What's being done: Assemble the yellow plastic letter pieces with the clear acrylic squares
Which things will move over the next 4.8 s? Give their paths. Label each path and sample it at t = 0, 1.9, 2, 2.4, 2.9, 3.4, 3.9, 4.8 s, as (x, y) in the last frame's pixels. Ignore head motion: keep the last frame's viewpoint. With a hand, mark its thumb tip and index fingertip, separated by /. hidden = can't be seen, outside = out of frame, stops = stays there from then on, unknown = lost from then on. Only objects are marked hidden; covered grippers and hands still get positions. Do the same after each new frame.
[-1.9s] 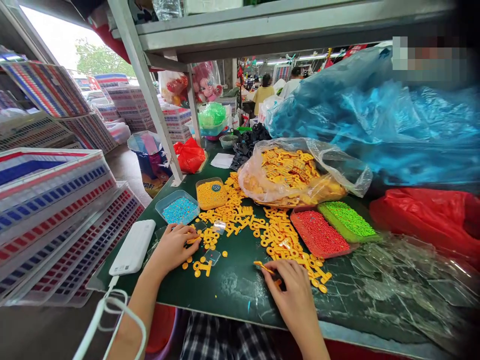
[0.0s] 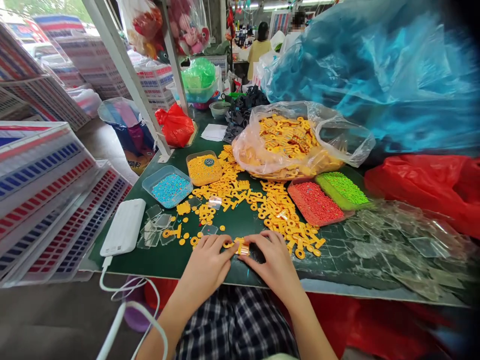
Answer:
left hand: (227, 253)/(240, 246) (170, 190)/(168, 187) (170, 191)/(167, 189) (166, 184)/(162, 186) (244, 231)/(241, 235) (250, 237)/(246, 240) (246, 229)/(244, 235) (266, 223)/(263, 225)
right hand: (241, 251)/(243, 243) (245, 253)/(241, 253) (244, 253)/(241, 253) (246, 251)/(242, 237) (246, 248)/(247, 225) (246, 247)/(249, 228) (245, 248)/(249, 228) (281, 242)/(275, 229)

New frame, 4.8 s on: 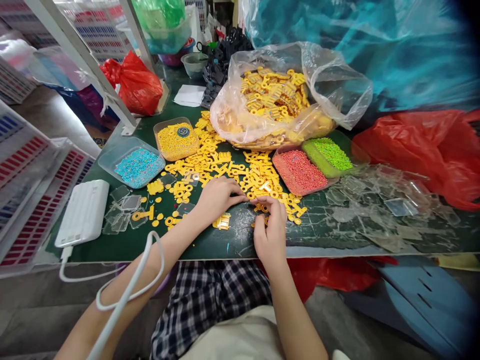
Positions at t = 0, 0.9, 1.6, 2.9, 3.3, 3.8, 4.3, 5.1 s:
left hand: (247, 197)/(244, 200) (225, 210)/(225, 215) (166, 177)/(165, 185) (198, 153)/(191, 158) (227, 218)/(224, 218) (225, 219)/(227, 217) (226, 218)/(227, 218) (217, 207)/(218, 209)
right hand: (261, 216)/(255, 203) (224, 226)/(234, 226) (223, 223)/(236, 229) (223, 225)/(233, 225) (225, 224)/(230, 227) stops

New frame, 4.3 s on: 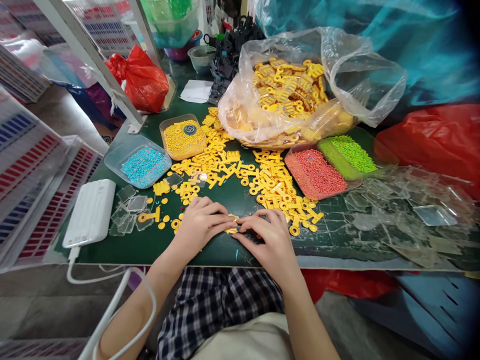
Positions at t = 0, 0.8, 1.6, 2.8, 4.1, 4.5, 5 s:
left hand: (235, 224)/(235, 223) (225, 212)/(226, 213) (185, 132)/(185, 135) (315, 181)/(315, 183) (224, 217)/(227, 221) (234, 225)/(235, 228) (229, 218)/(231, 221)
right hand: (234, 230)/(239, 234) (233, 233)/(237, 235) (233, 227)/(240, 232) (236, 222)/(241, 224) (250, 229)/(237, 230) stops

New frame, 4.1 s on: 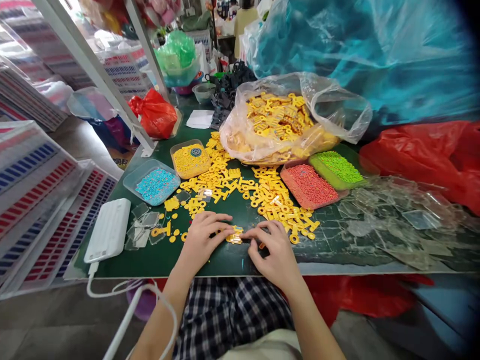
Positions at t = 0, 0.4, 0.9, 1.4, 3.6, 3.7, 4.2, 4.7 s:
left hand: (231, 227)/(233, 232) (239, 235)/(241, 239) (234, 228)/(236, 231) (233, 228)/(234, 232) (225, 207)/(227, 213) (228, 210)/(230, 217) (234, 220)/(237, 219) (234, 219)/(238, 221)
right hand: (254, 238)/(242, 239) (253, 237)/(243, 241) (253, 237)/(243, 241) (286, 235)/(275, 219) unknown

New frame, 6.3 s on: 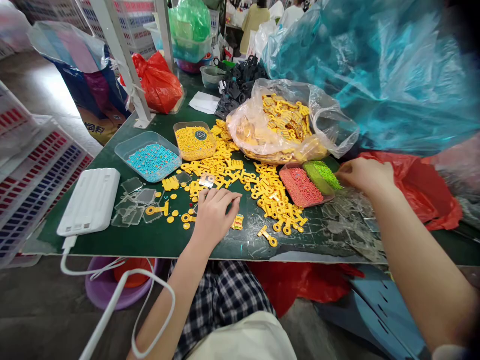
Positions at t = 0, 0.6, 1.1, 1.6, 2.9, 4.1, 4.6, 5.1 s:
clear acrylic square: hidden hidden hidden hidden (350, 233) (289, 217) (240, 210) (235, 215)
left hand: (237, 198)/(240, 199) (237, 205)/(239, 207) (239, 200)/(242, 202) (240, 201)/(243, 202) (246, 202)/(248, 203) (255, 210)/(257, 197) (234, 217)/(236, 203) (234, 225)/(235, 209)
right hand: (330, 167)/(339, 171) (240, 228)/(239, 229) (239, 227)/(236, 226) (241, 224)/(236, 218) (326, 236)/(313, 222) (291, 209)/(283, 216) (246, 203)/(240, 208) (238, 223)/(238, 206)

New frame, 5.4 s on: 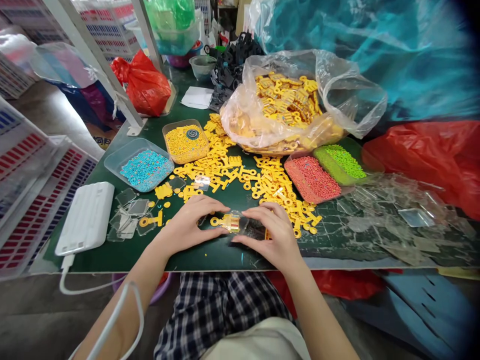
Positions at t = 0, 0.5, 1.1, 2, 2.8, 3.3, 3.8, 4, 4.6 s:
yellow T-shaped piece with ring: (279, 239) (279, 239) (279, 239) (279, 239) (279, 239) (279, 239) (279, 239) (283, 243) (236, 217)
left hand: (229, 229)/(230, 214) (229, 230)/(233, 207) (230, 232)/(231, 213) (229, 231)/(229, 217) (222, 217)/(217, 187) (234, 208)/(239, 205) (262, 204)/(263, 203) (241, 177)/(249, 175) (243, 163)/(243, 159)
right hand: (232, 237)/(240, 217) (238, 230)/(235, 212) (240, 223)/(234, 209) (238, 230)/(237, 220) (278, 127)/(280, 125) unknown

